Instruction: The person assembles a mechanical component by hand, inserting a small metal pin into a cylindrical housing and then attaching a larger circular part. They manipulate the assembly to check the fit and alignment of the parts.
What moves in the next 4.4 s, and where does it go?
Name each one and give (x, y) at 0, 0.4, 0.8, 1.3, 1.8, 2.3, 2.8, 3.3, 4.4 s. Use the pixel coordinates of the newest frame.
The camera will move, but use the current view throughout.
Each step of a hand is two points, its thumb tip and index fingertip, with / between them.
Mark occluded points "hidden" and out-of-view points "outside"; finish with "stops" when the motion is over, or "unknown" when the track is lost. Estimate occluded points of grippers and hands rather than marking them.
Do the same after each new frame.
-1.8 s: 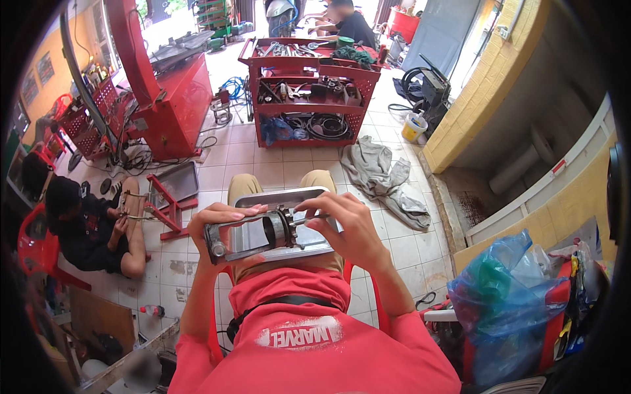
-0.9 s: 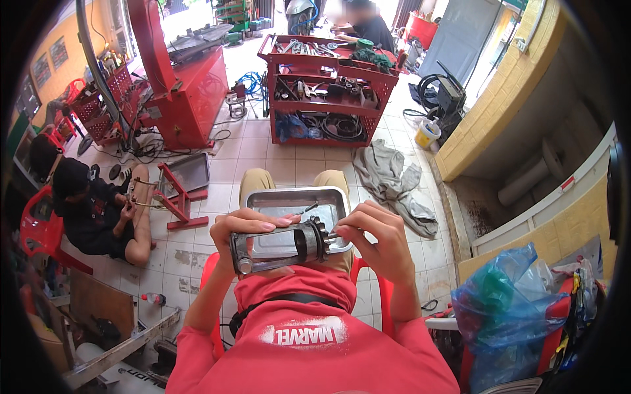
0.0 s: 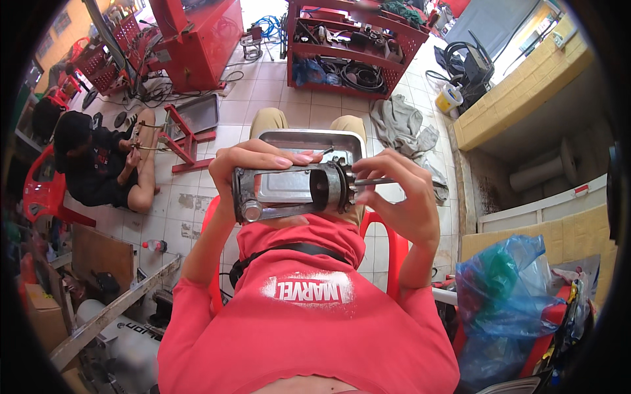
metal cylindrical housing with sprocket: (294, 190) (294, 189) (295, 185) (293, 184) (287, 181) (281, 152) (309, 161) (312, 161) (318, 168)
long steel bolt: (375, 181) (377, 177) (372, 173) (373, 171) (375, 170) (298, 206) hidden hidden hidden
short silver hex bolt: (251, 211) (257, 213) (262, 210) (270, 204) (271, 198) (315, 122) (342, 156) (350, 156) (351, 162)
left hand: (304, 226)/(279, 160) (305, 225)/(280, 159) (305, 219)/(279, 157) (304, 216)/(282, 156) (304, 215)/(280, 154) (299, 169)/(280, 124) (320, 187)/(318, 147) (322, 186)/(319, 146) (330, 197)/(330, 155)
right hand: (357, 183)/(361, 174) (357, 175)/(359, 170) (356, 168)/(360, 162) (354, 174)/(359, 167) (349, 172)/(347, 162) (348, 157)/(350, 141) (344, 155)/(344, 157) (347, 158)/(356, 147) (358, 148)/(345, 168)

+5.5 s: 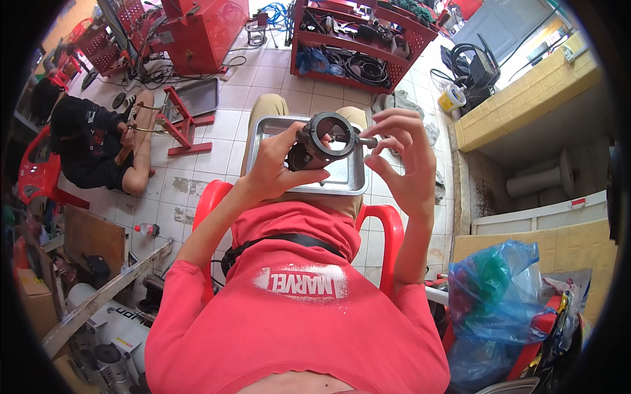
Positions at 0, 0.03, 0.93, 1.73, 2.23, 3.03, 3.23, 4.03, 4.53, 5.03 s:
right hand: (366, 141)/(375, 130) (365, 144)/(374, 133) (364, 151)/(371, 141) (366, 148)/(377, 139) (370, 150)/(379, 140) (367, 166)/(376, 143) (370, 160)/(396, 121) (379, 153)/(384, 143) (371, 158)/(383, 131) (370, 155)/(375, 142)

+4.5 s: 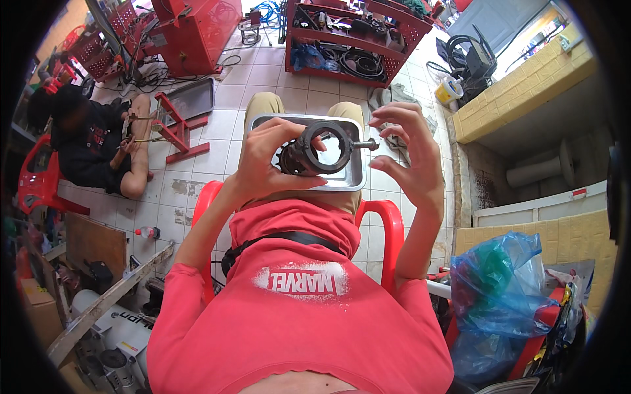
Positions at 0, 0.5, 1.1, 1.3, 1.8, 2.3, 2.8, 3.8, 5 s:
short silver hex bolt: (367, 145) (369, 146) (364, 137) (364, 141) (364, 134) (368, 138) (368, 138) (364, 130) (373, 132)
left hand: (320, 179)/(314, 142) (321, 179)/(316, 143) (319, 175)/(313, 142) (319, 176)/(313, 143) (319, 175)/(312, 141) (319, 177)/(312, 140) (320, 177)/(313, 140) (324, 172)/(313, 135) (323, 146)/(321, 139)
right hand: (365, 154)/(376, 126) (364, 151)/(368, 138) (362, 151)/(376, 121) (359, 149)/(364, 137) (372, 142)/(378, 120) (370, 141)/(369, 121) (363, 145)/(360, 131) (357, 130)/(361, 129) (348, 121)/(349, 123)

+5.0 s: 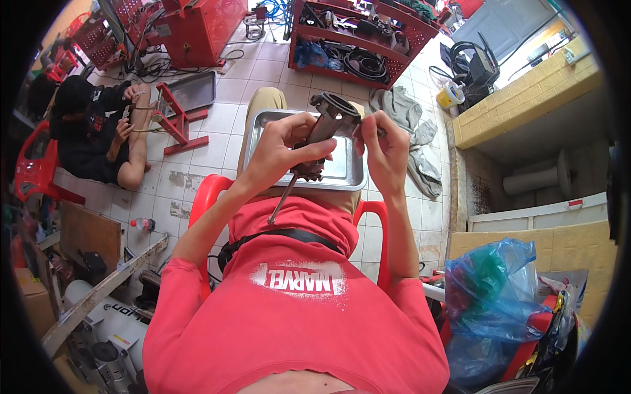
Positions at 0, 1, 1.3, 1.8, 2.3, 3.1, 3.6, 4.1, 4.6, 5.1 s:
metal cylindrical housing with sprocket: (321, 136) (309, 140) (302, 129) (311, 123) (317, 147) (300, 159) (297, 160) (304, 162) (299, 149) (308, 158)
long steel bolt: (283, 200) (321, 225) (353, 208) (382, 154) (389, 153) (375, 156) (375, 165) (373, 165) (379, 155) (382, 142)
left hand: (330, 144)/(328, 137) (319, 140)/(324, 135) (302, 122)/(319, 119) (314, 149)/(324, 93) (331, 182)/(325, 110) (309, 206)/(310, 141) (303, 210)/(303, 136) (310, 209)/(308, 142) (308, 202)/(302, 122) (327, 198)/(321, 130)
right hand: (356, 121)/(356, 123) (320, 157)/(327, 152) (319, 154)/(324, 146) (358, 147)/(353, 152) (373, 156)/(377, 145) (360, 158)/(369, 154) (367, 169)/(374, 158) (370, 166)/(378, 158) (367, 157)/(379, 152) (361, 143)/(365, 137)

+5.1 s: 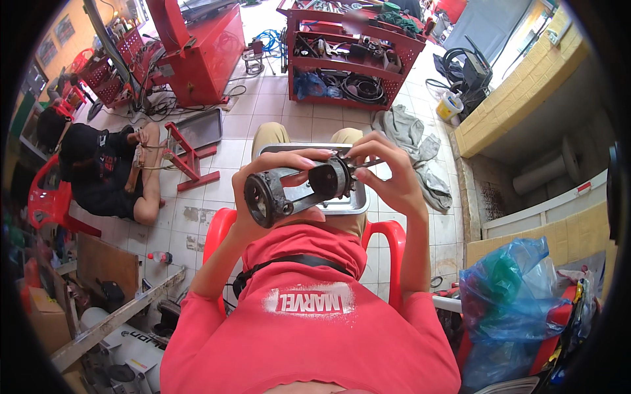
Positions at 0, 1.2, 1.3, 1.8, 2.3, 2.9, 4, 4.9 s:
metal cylindrical housing with sprocket: (299, 187) (299, 164) (297, 164) (302, 168) (302, 176) (299, 182) stops
long steel bolt: (369, 164) (393, 162) (391, 161) (357, 156) (363, 152) (360, 157) (361, 159) (354, 163)
left hand: (320, 221)/(306, 162) (303, 176)/(296, 140) (296, 176)/(298, 144) (292, 178)/(295, 146) (301, 188)/(304, 159) (295, 189)/(298, 172) (295, 192)/(291, 166) (299, 195)/(287, 170)
right hand: (350, 168)/(352, 162) (363, 165)/(362, 153) (361, 167)/(359, 155) (345, 162)/(350, 155) (346, 159)/(350, 152) (348, 166)/(345, 157) (344, 168)/(344, 157) (344, 165)/(348, 164)

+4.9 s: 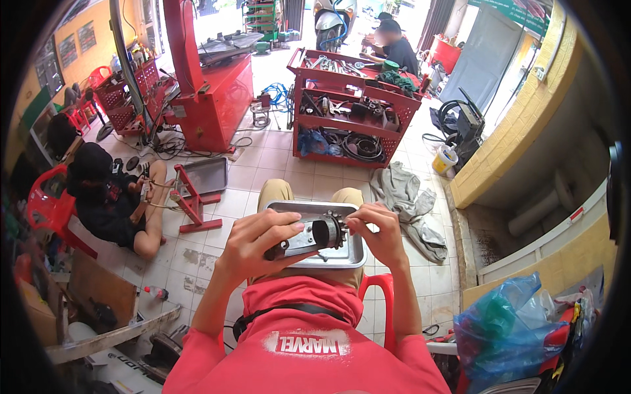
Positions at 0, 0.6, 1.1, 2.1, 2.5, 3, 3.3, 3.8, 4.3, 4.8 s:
metal cylindrical housing with sprocket: (306, 238) (300, 234) (306, 236) (302, 236) (305, 236) (300, 231) (303, 233) (282, 224) (285, 218) (286, 216)
long steel bolt: (353, 223) (357, 231) (356, 230) (324, 227) (332, 225) (338, 230) (338, 225) (349, 229) (323, 239) (312, 235)
left hand: (306, 249)/(299, 228) (307, 244)/(284, 229) (311, 247)/(294, 234) (316, 246)/(304, 226) (316, 244)/(307, 224) (315, 240)/(294, 220) (316, 243)/(297, 224) (300, 233)/(271, 206) (300, 227)/(283, 202) (301, 226)/(282, 199)
right hand: (345, 224)/(348, 223) (347, 230)/(350, 218) (344, 229)/(345, 222) (341, 225)/(342, 216) (338, 225)/(339, 219) (337, 225)/(339, 221) (339, 222)/(340, 215) (364, 203)/(360, 211) (343, 198)/(337, 191) (331, 214)/(333, 207)

